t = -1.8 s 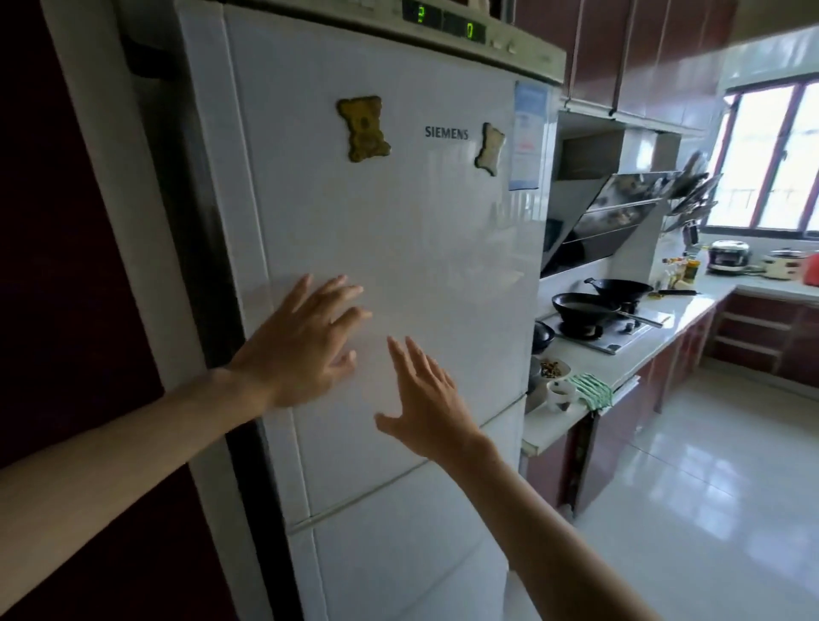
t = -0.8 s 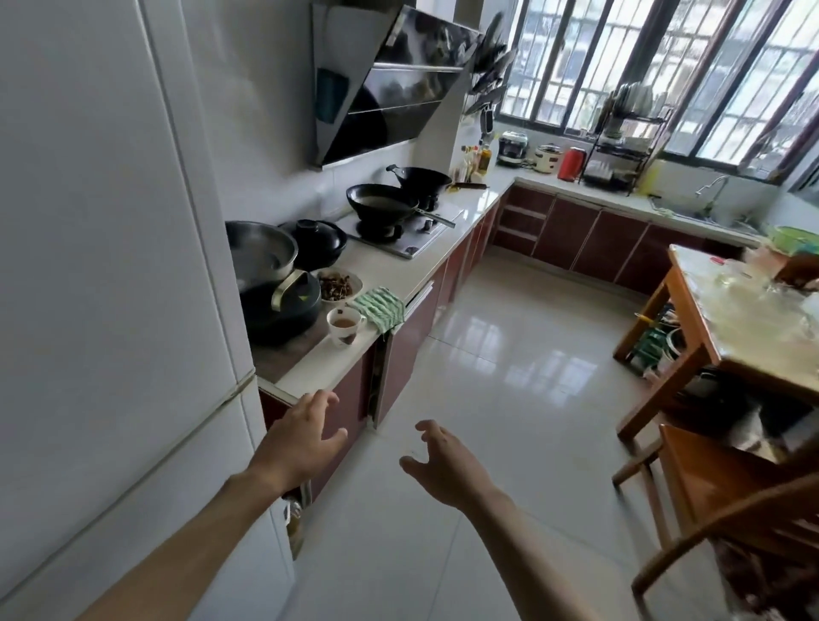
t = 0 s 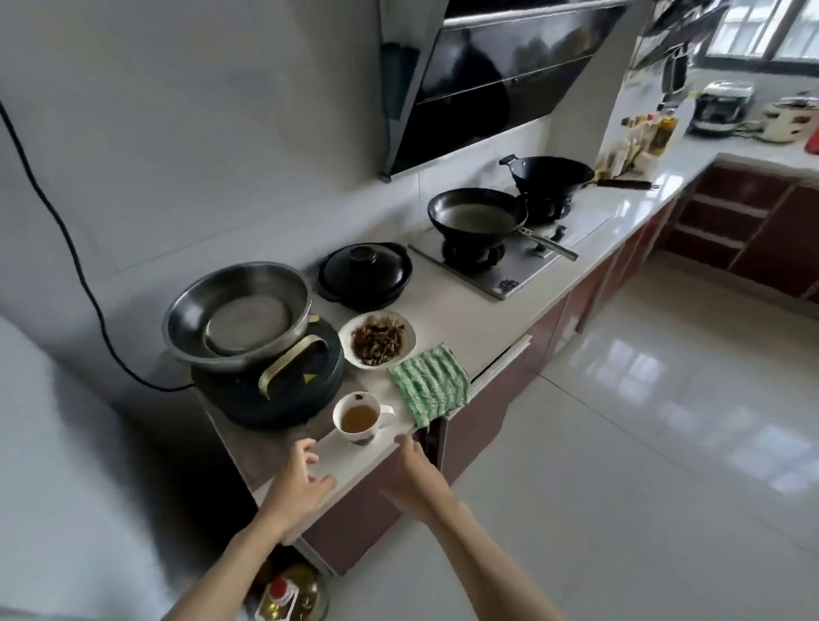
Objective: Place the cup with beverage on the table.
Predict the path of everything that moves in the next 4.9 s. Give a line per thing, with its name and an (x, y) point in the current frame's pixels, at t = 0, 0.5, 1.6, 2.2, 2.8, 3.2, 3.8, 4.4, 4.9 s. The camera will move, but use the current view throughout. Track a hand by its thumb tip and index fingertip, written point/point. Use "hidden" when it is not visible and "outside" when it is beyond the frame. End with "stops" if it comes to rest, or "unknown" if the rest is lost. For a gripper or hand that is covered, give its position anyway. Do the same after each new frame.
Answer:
white cup with tea: (358, 417) (357, 418) (570, 374) outside outside outside outside outside outside
left hand: (334, 481)/(313, 443) (355, 442)/(329, 400) (571, 397)/(574, 354) outside outside outside outside outside outside
right hand: (387, 478)/(397, 445) (359, 437)/(379, 388) (557, 387)/(584, 360) outside outside outside outside outside outside

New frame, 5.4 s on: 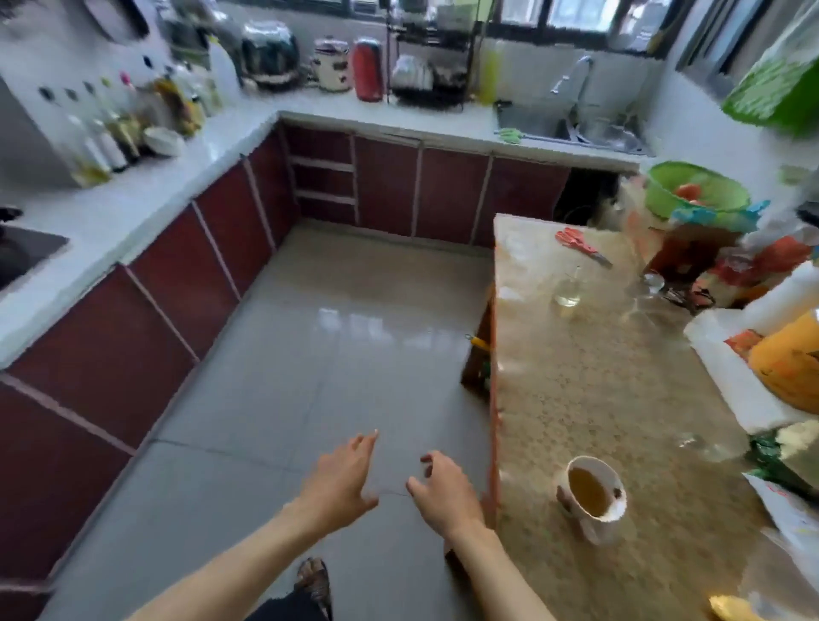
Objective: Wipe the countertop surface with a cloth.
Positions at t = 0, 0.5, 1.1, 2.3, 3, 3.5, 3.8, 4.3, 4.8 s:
left hand: (380, 490)/(374, 424) outside unknown
right hand: (410, 480)/(420, 462) outside outside outside outside unknown

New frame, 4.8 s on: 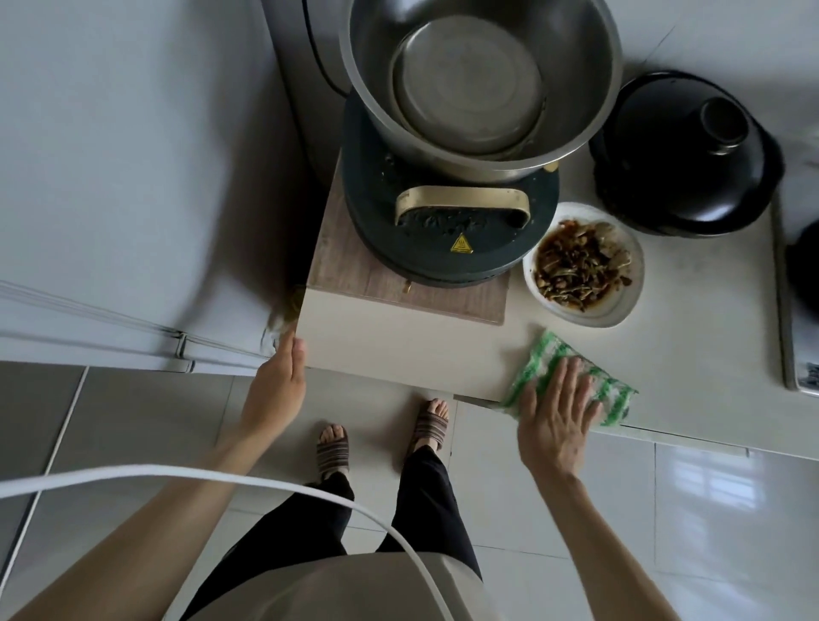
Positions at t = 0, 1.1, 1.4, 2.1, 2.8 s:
green and white striped cloth: (568, 384) (534, 371) (638, 382) (314, 346) (568, 393)
left hand: (300, 344)/(297, 330) (294, 342)/(302, 330) (297, 340)/(302, 328) (275, 337)/(297, 339) (297, 354)/(291, 337)
right hand: (537, 384)/(570, 363) (506, 372)/(516, 338) (622, 371)/(645, 350) (289, 359)/(301, 320) (535, 387)/(562, 353)

